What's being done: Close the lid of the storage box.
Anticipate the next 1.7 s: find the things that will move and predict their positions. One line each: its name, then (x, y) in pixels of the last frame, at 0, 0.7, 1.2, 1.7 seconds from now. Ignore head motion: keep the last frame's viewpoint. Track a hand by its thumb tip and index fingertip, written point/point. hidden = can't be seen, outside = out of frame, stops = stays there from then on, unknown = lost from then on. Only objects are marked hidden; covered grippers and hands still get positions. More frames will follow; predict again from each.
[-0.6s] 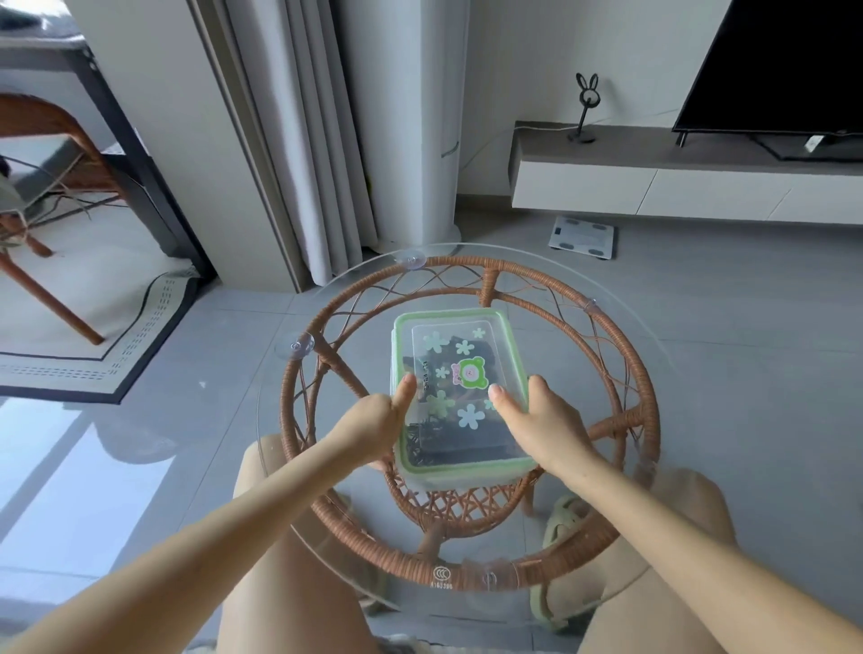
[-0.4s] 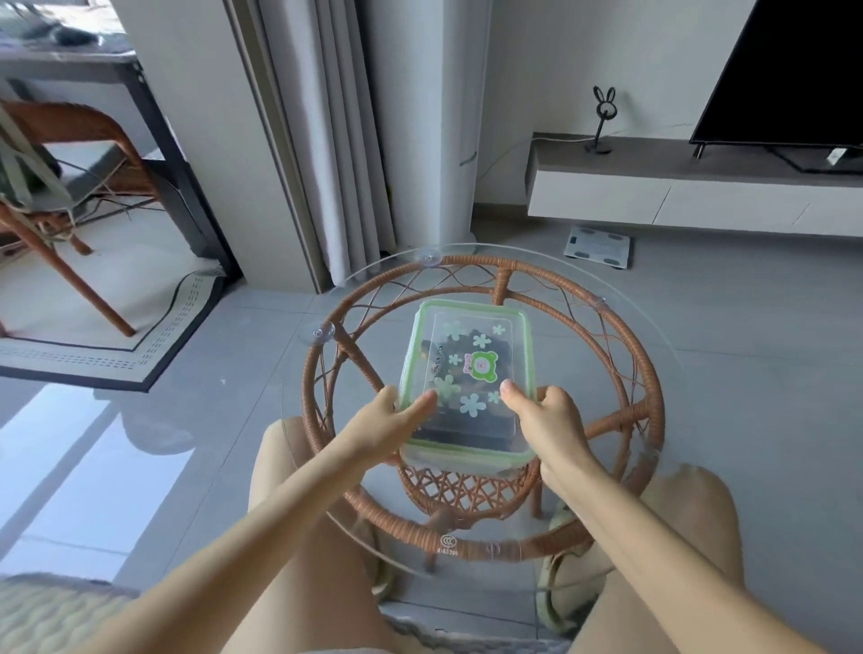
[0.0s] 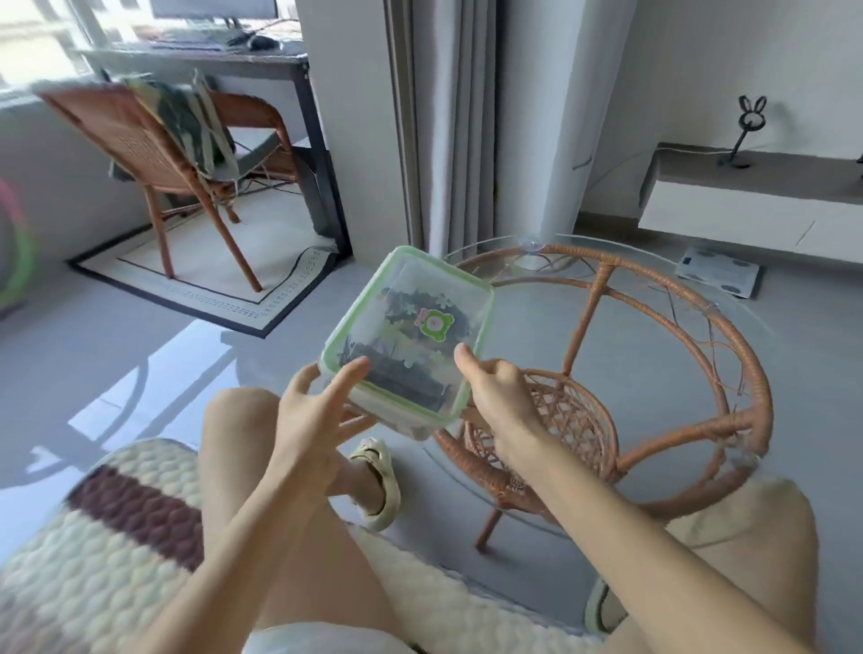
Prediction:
clear storage box with green-rimmed floral lid: (409, 338) (356, 415) (447, 440) (518, 414)
left hand: (369, 360)/(354, 359) (341, 415)/(319, 418) (415, 450)/(412, 449) (486, 417)/(482, 419)
right hand: (457, 341)/(466, 380) (625, 324)/(626, 345) (620, 351)/(639, 341) (622, 349)/(639, 343)

